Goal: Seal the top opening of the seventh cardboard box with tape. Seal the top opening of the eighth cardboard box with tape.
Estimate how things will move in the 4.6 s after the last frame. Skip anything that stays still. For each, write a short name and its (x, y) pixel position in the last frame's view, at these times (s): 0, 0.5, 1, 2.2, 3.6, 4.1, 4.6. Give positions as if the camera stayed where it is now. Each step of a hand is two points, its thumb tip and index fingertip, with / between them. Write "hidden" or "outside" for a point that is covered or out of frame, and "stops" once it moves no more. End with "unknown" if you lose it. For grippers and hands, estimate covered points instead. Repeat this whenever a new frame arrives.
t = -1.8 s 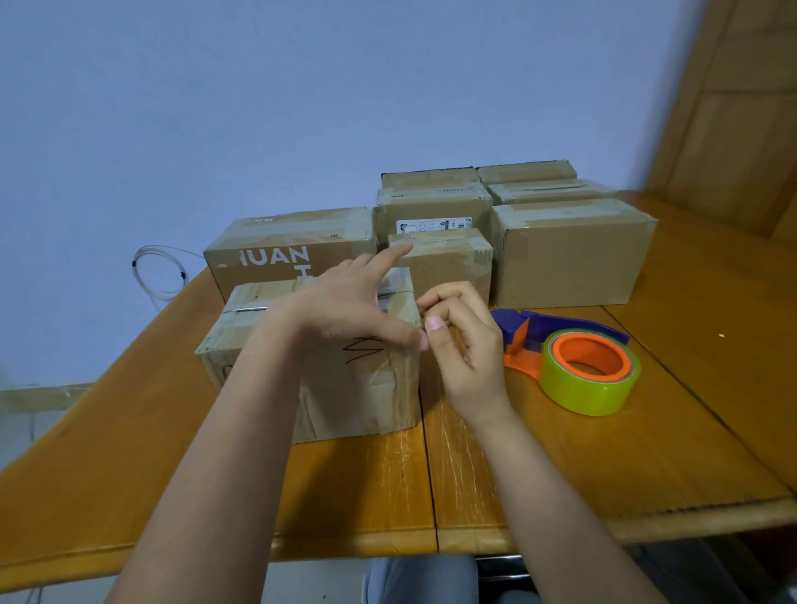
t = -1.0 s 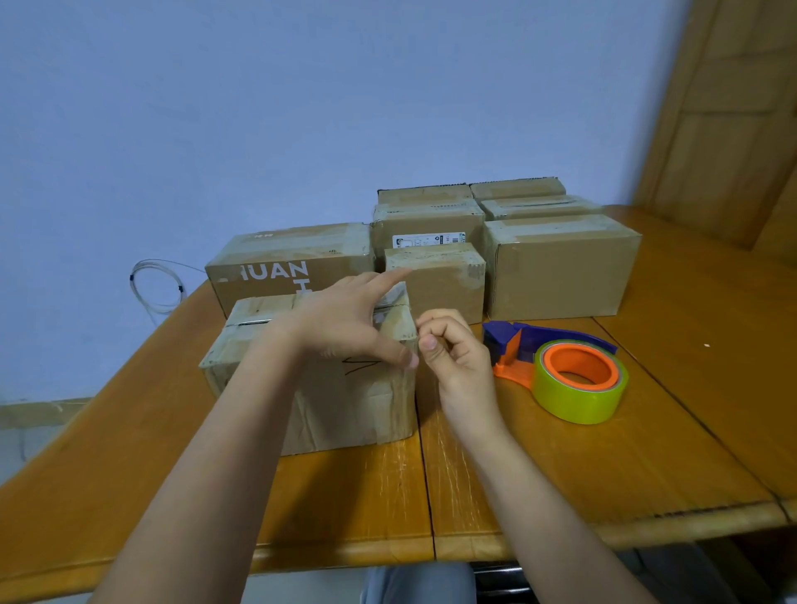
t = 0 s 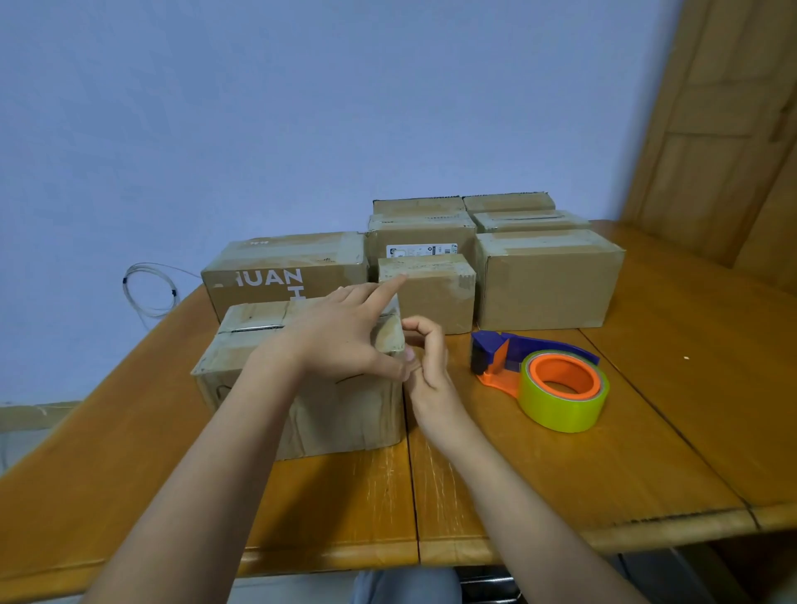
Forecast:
cardboard box with zigzag scribble: (305, 374) (308, 374) (310, 375) (311, 378) (302, 384) (340, 394) (326, 353)
left hand: (414, 372)/(407, 270) (409, 357)/(405, 260) (413, 364)/(397, 258) (407, 349)/(391, 260) (268, 337)/(265, 311) (325, 390)/(302, 308) (310, 323)/(282, 266)
right hand: (397, 344)/(393, 324) (406, 344)/(395, 305) (401, 352)/(402, 314) (421, 367)/(402, 345) (313, 383)/(323, 310) (381, 366)/(385, 294) (376, 320)/(389, 254)

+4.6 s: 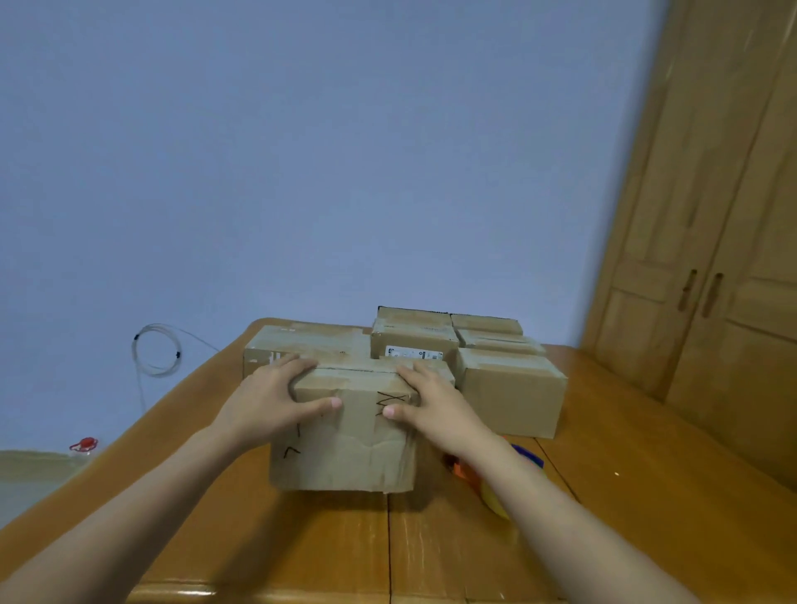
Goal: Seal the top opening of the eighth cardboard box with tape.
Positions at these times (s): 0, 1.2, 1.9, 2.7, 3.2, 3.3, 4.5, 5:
cardboard box with zigzag scribble: (346, 423) (339, 256) (338, 303) (348, 309) stops
cardboard box marked 4-3: (413, 316) (413, 316) (413, 316) (413, 316) (418, 315) (419, 317) (423, 261) (433, 245)
left hand: (347, 401)/(320, 356) (340, 246)/(325, 231) (339, 299)/(326, 282) (343, 310)/(333, 293) (398, 311)/(395, 299) (402, 317)/(400, 306) (415, 259)/(409, 241) (424, 241)/(420, 208)
right hand: (381, 405)/(395, 358) (361, 256)/(366, 242) (355, 306)/(362, 293) (369, 301)/(369, 286) (445, 316)/(440, 300) (439, 321)/(437, 304) (443, 256)/(442, 239) (456, 237)/(455, 214)

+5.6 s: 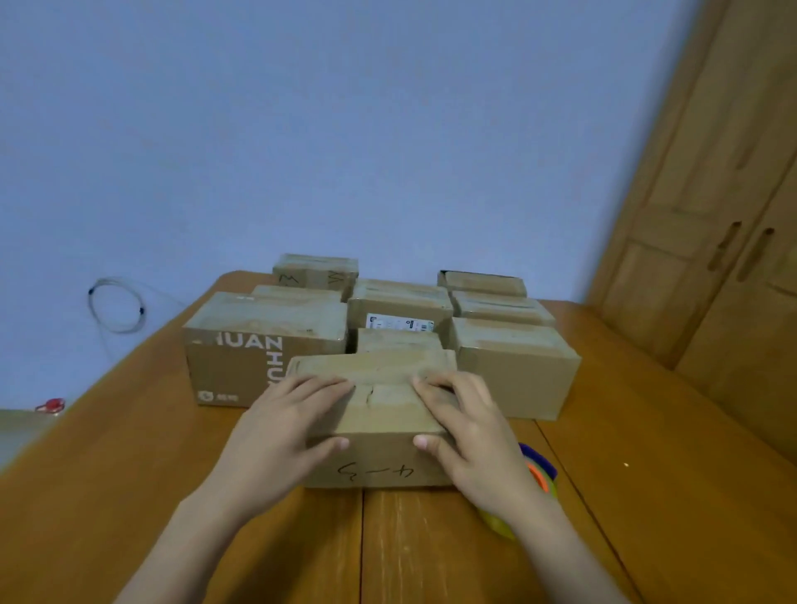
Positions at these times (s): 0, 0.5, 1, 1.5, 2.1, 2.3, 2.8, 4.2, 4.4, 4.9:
cardboard box marked 4-3: (374, 420) (361, 450) (366, 449) (397, 460) stops
blue and orange tape dispenser with tape roll: (529, 476) (529, 476) (502, 480) (530, 389) (486, 359) (483, 350) (494, 382) (618, 420) (602, 422) (570, 446)
left hand: (349, 435)/(351, 378) (339, 458)/(348, 405) (351, 469)/(353, 411) (383, 479)/(387, 428) (428, 323)/(442, 360) (426, 342)/(430, 358) (379, 365)/(378, 381) (301, 360)/(288, 371) (283, 367)/(284, 359) unknown
right hand: (415, 431)/(411, 375) (422, 443)/(409, 398) (493, 474)/(486, 425) (556, 395)/(518, 349) (526, 356)/(475, 310) (528, 344)/(477, 299) (525, 363)/(483, 331) (645, 429)/(610, 371) (625, 434)/(593, 374) unknown

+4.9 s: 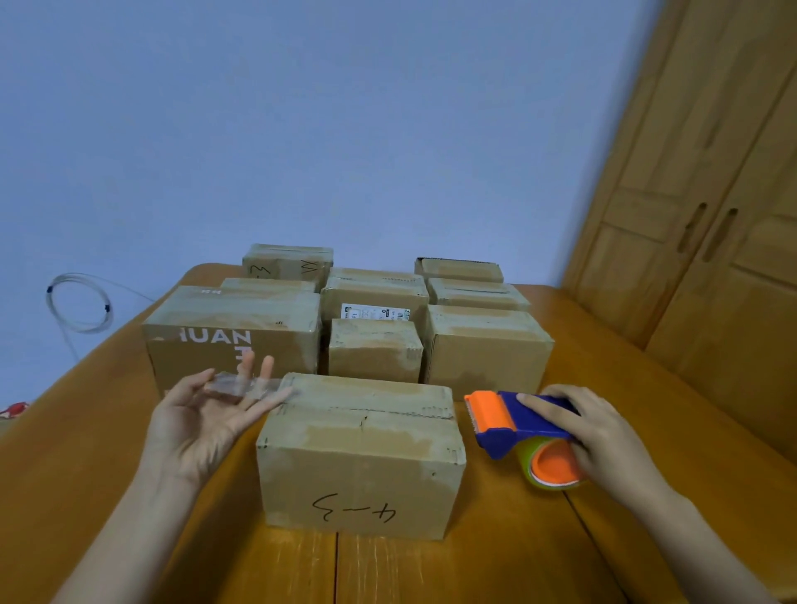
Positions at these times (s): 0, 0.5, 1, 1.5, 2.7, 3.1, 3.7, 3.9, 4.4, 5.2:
cardboard box marked 4-3: (362, 455) (362, 455) (362, 455) (345, 450) (347, 441) (349, 436) (341, 440) (343, 442) (359, 452) (343, 464)
blue and orange tape dispenser with tape roll: (543, 429) (516, 451) (512, 452) (484, 463) (503, 498) (487, 483) (467, 456) (473, 467) (512, 428) (484, 371)

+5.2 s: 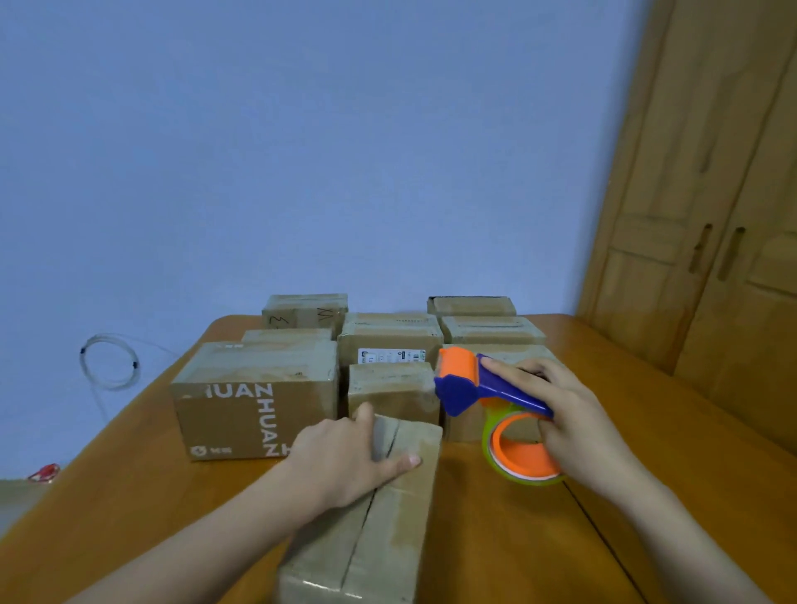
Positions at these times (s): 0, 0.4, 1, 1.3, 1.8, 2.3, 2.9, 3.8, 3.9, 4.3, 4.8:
cardboard box marked 4-3: (367, 517) (377, 504) (377, 504) (377, 504) (377, 504) (377, 504) (377, 504) (346, 509) (338, 513) (320, 524) (320, 523)
blue and orange tape dispenser with tape roll: (502, 411) (486, 396) (470, 376) (471, 387) (525, 412) (525, 424) (507, 459) (487, 475) (471, 483) (468, 510) (470, 518)
left hand: (422, 453)/(371, 400) (388, 334)/(411, 406) (394, 367)/(396, 391) (388, 372)/(382, 394) (327, 384)/(315, 407) (344, 388)/(329, 417) (351, 418)/(346, 451) (397, 385)/(368, 386) (411, 402)/(365, 376) (422, 440)/(375, 378) (424, 445)/(376, 378)
right hand: (539, 414)/(485, 354) (531, 399)/(465, 342) (500, 369)/(445, 327) (493, 377)/(443, 346) (539, 408)/(500, 370) (547, 439)/(493, 389) (523, 451)/(488, 413) (503, 502)/(471, 418) (495, 546)/(461, 439) (477, 553)/(464, 442) (479, 536)/(456, 448)

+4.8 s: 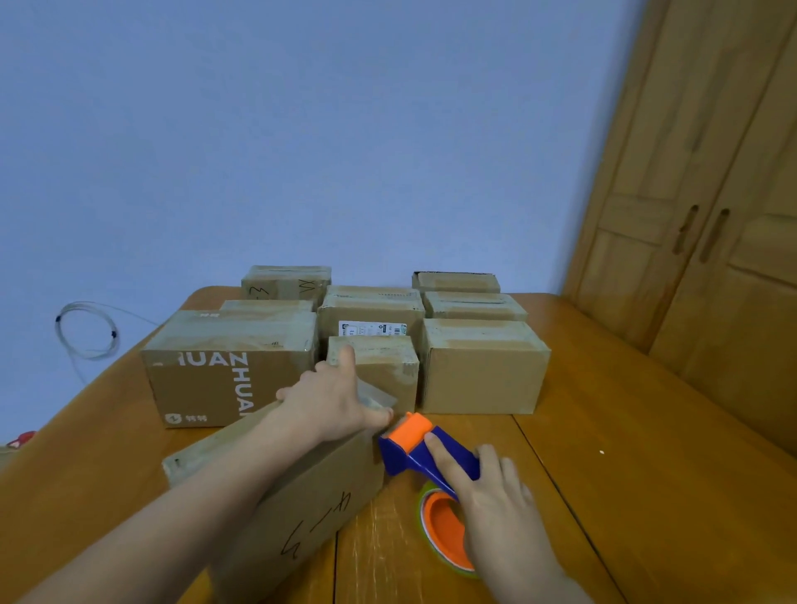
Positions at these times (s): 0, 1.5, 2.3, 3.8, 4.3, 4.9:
cardboard box marked 4-3: (286, 488) (279, 476) (260, 449) stops
blue and orange tape dispenser with tape roll: (438, 486) (485, 460) (470, 461) stops
left hand: (397, 416)/(353, 350) (383, 442)/(370, 352) (367, 464)/(356, 366) (368, 452)/(355, 364) (366, 458)/(357, 366) (358, 464)/(356, 367)
right hand: (446, 503)/(428, 419) (506, 447)/(469, 420) (391, 442)/(361, 394) (380, 447)/(351, 406) (368, 440)/(364, 453) (365, 430)/(356, 412)

